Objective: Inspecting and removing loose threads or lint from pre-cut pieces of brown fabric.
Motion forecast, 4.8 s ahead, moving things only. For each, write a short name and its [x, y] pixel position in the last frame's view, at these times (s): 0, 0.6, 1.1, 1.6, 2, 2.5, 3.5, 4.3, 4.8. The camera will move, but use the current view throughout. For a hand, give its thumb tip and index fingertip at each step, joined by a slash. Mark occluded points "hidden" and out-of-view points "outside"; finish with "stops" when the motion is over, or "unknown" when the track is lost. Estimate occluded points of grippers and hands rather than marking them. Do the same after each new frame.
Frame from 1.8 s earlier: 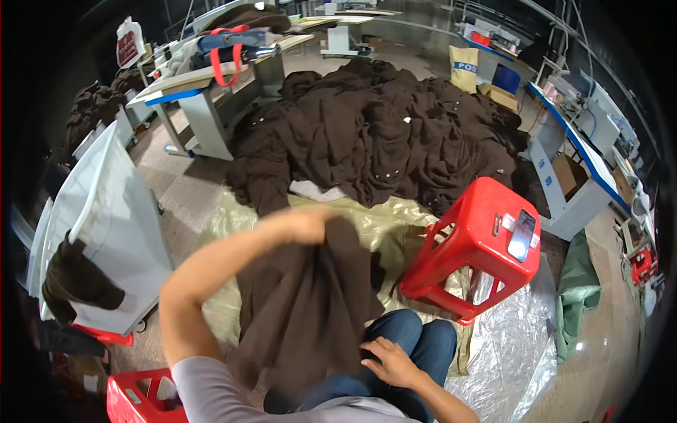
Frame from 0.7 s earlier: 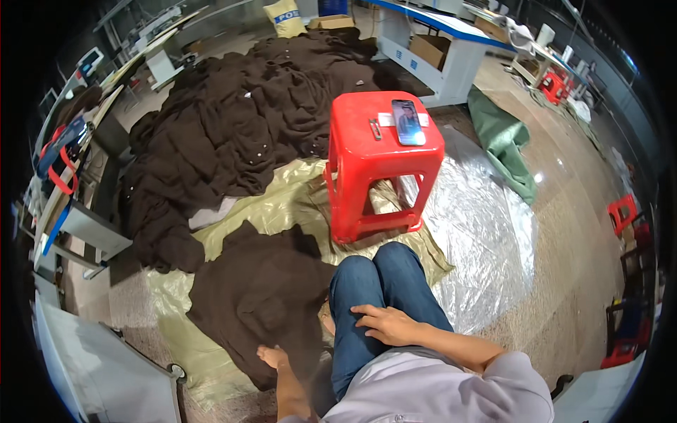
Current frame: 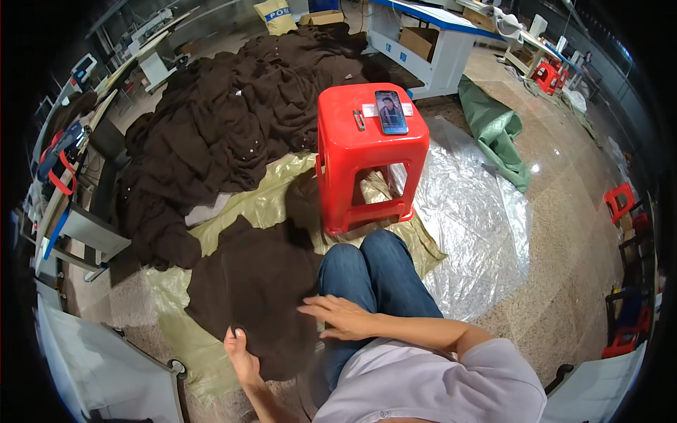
brown knit garment: [257, 296] [410, 269] [383, 284] [377, 291] [387, 291] [419, 292] [421, 299] [397, 296] [390, 283]
left hand: [241, 328]/[243, 318] [310, 254]/[308, 202] [385, 280]/[378, 263] [383, 252]/[383, 244] [411, 231]/[405, 221] [426, 264]/[423, 249] [389, 335]/[381, 319] [311, 327]/[304, 315] [359, 294]/[346, 268]
right hand: [327, 331]/[310, 311] [421, 304]/[409, 252] [425, 243]/[433, 238] [387, 284]/[405, 291] [438, 275]/[440, 276] [517, 241]/[518, 238] [600, 247]/[602, 241] [496, 254]/[497, 248] [379, 311]/[371, 305]

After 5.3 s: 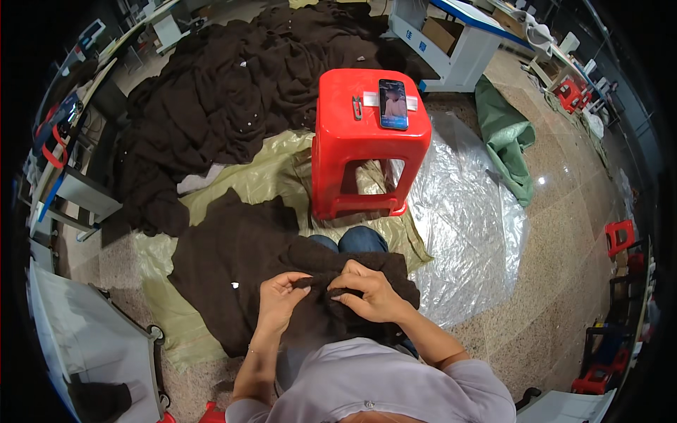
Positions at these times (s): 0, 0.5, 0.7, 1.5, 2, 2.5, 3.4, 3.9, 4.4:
brown knit garment: [351, 277] [353, 273] [352, 275] [351, 284] [349, 282] [350, 275] [333, 292] [350, 276] [350, 277]
left hand: [309, 287]/[308, 278] [314, 291]/[313, 283] [304, 283]/[305, 276] [321, 288]/[317, 284] [311, 301]/[314, 294] [317, 304]/[318, 297] [287, 298]/[288, 290] [312, 306]/[311, 300] [312, 297]/[312, 291]
right hand: [341, 300]/[332, 290] [336, 310]/[327, 300] [330, 315]/[322, 306] [326, 336]/[319, 325] [327, 315]/[323, 305] [328, 312]/[328, 300] [355, 273]/[359, 263] [319, 306]/[323, 299] [320, 299]/[323, 295]

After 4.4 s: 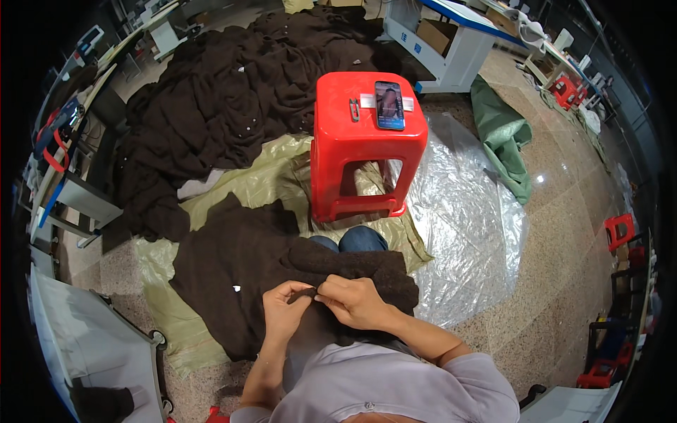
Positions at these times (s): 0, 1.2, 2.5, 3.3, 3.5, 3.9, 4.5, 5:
brown knit garment: [351, 275] [350, 274] [334, 293] [345, 289] [343, 292] [342, 277] [343, 282] [346, 287]
left hand: [315, 296]/[314, 290] [304, 284]/[303, 274] [284, 249]/[290, 247] [322, 284]/[316, 275] [319, 287]/[315, 279] [320, 292]/[316, 287] [323, 287]/[325, 276] [322, 293]/[320, 288]
right hand: [322, 297]/[325, 293] [318, 300]/[321, 291] [398, 253]/[393, 246] [340, 285]/[325, 269] [338, 288]/[326, 277] [338, 301]/[334, 290] [343, 283]/[346, 275] [324, 297]/[321, 269]

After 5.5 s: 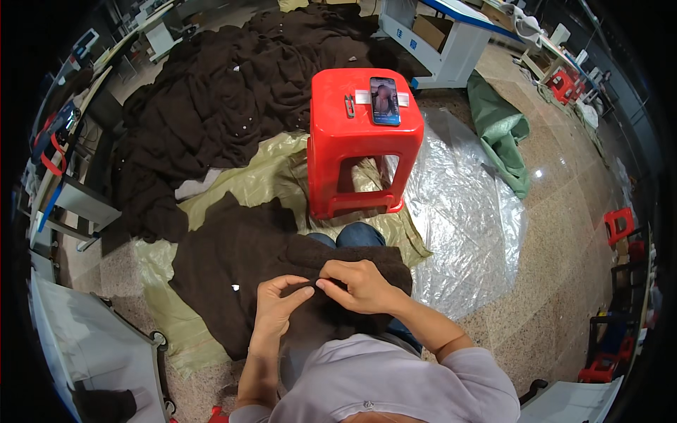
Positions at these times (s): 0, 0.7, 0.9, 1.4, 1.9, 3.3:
brown knit garment: [344, 270] [345, 270] [345, 270] [332, 288] [333, 287] [339, 272]
left hand: [310, 290]/[306, 282] [311, 287]/[311, 281] [311, 285]/[311, 275] [271, 278]/[275, 269] [264, 276]/[270, 270] [324, 301]/[325, 294]
right hand: [323, 284]/[327, 281] [317, 289]/[323, 285] [319, 291]/[325, 288] [374, 268]/[369, 257] [377, 268]/[375, 258] [343, 304]/[333, 294]

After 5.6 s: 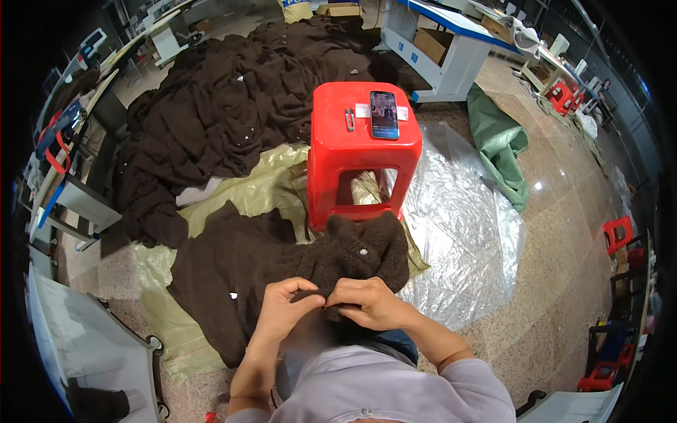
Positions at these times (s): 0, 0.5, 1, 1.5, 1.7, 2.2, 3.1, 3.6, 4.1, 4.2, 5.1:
brown knit garment: [347, 266] [339, 271] [340, 274] [334, 273] [336, 276] [329, 278] [333, 276] [332, 273] [332, 274] [332, 274] [331, 279]
left hand: [327, 300]/[321, 291] [306, 296]/[306, 286] [309, 288]/[312, 279] [300, 293]/[300, 285] [306, 307]/[309, 299] [277, 294]/[281, 291] [303, 296]/[304, 295] [312, 308]/[303, 299] [311, 310]/[303, 301] [310, 306]/[302, 299] [287, 293]/[291, 287]
right hand: [342, 311]/[331, 303] [327, 309]/[314, 301] [322, 320]/[312, 310] [334, 305]/[325, 295] [325, 318]/[319, 311] [338, 312]/[329, 303] [322, 310]/[316, 304] [327, 308]/[311, 293] [326, 316]/[319, 306] [326, 315]/[318, 305] [334, 288]/[324, 275]

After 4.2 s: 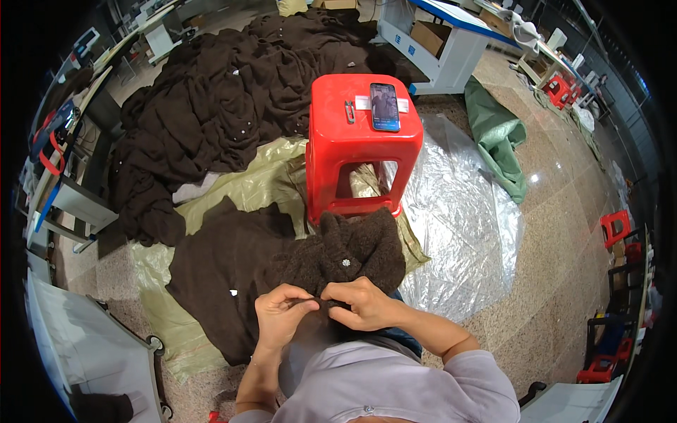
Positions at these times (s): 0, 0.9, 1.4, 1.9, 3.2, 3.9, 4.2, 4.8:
brown knit garment: [338, 269] [337, 274] [347, 294] [228, 166] hidden hidden hidden hidden
brown knit garment: [225, 278] [225, 278] [225, 278] [225, 278] [235, 287] [181, 310] [319, 230] [350, 292]
left hand: [317, 302]/[308, 296] [293, 290]/[297, 283] [323, 340]/[339, 297] [164, 60]/[160, 49] [255, 345]/[258, 359] [164, 318]/[160, 295] unknown
right hand: [333, 311]/[325, 301] [340, 284]/[330, 270] [378, 362]/[349, 347] [350, 254]/[347, 222] [358, 272]/[350, 260] [235, 300]/[228, 277] [508, 247]/[442, 214] [402, 256]/[406, 242]

